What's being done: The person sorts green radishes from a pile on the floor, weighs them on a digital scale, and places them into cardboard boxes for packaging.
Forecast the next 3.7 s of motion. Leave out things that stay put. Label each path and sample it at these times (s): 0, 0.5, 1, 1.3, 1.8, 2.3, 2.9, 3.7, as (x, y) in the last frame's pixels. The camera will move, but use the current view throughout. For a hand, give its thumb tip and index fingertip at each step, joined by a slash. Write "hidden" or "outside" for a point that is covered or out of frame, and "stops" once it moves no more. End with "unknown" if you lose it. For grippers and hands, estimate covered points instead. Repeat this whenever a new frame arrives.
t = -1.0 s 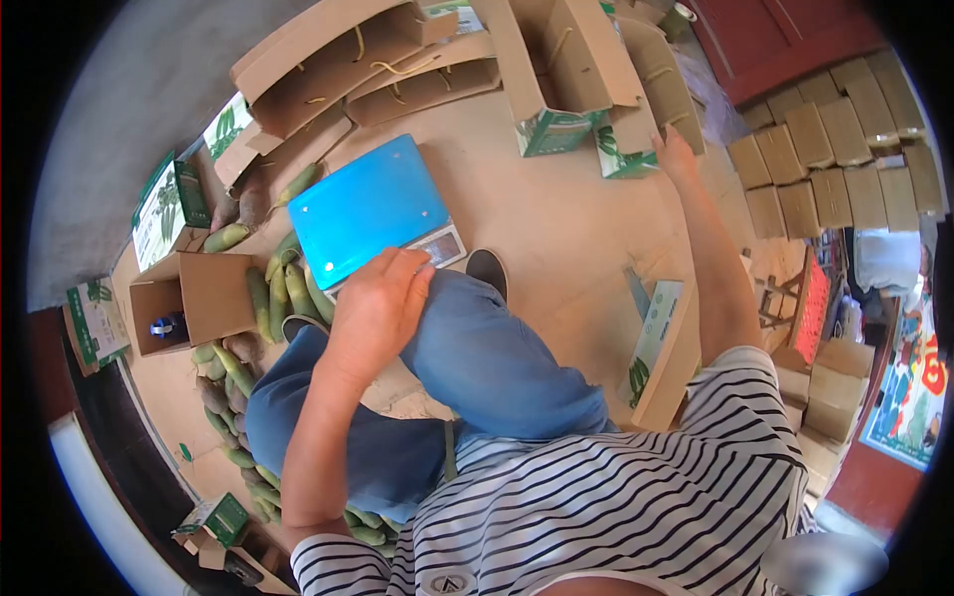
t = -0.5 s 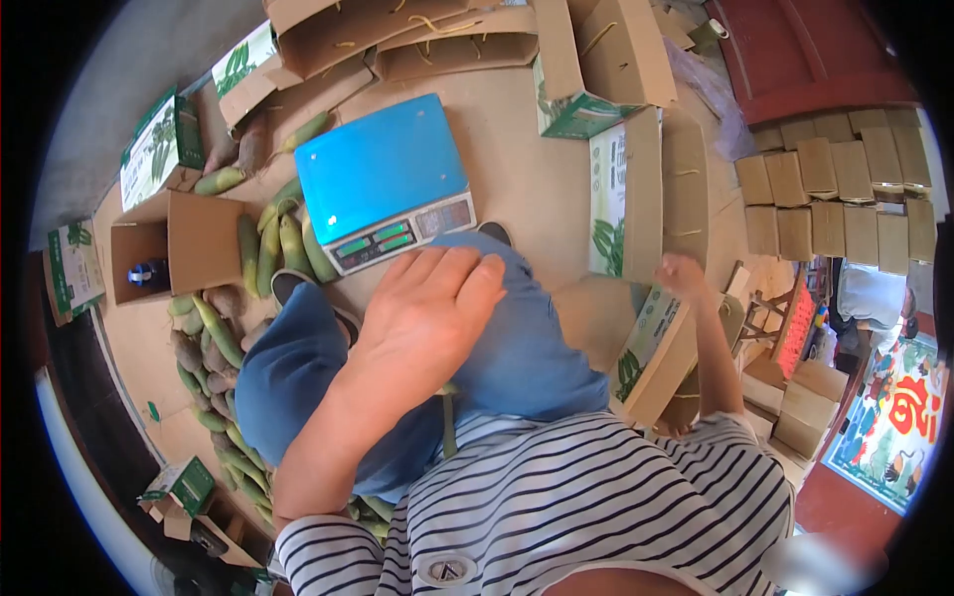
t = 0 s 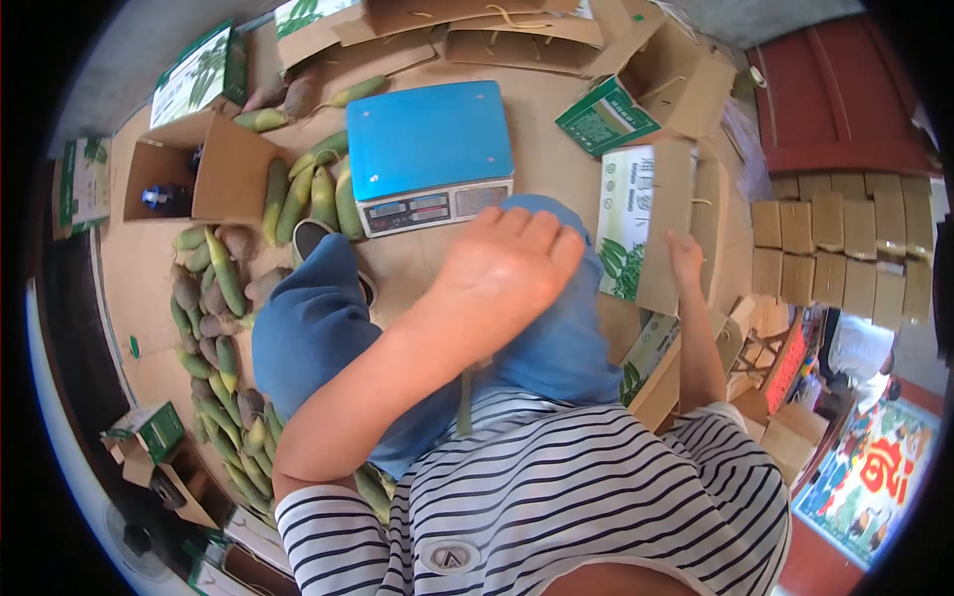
green and white cardboard box with yellow handles: (659, 226) (690, 221) (494, 40) (388, 103) (366, 123) (369, 139) (369, 143) (368, 130)
green radish: hidden hidden hidden (301, 407) (301, 407) (301, 407) (301, 407) (247, 298)
left hand: (548, 264)/(556, 244) (542, 283)/(547, 269) (537, 283)/(537, 270) (520, 278)/(521, 261) (524, 279)/(522, 265) (555, 215)/(549, 204) (315, 366)/(302, 370) (281, 326)/(261, 315)
right hand: (669, 233)/(674, 230) (725, 240)/(721, 237) (583, 138)/(572, 116) (451, 141)/(447, 128) (423, 133)/(410, 98) (421, 152)/(411, 121) (406, 146)/(405, 129) (406, 148)/(410, 134)

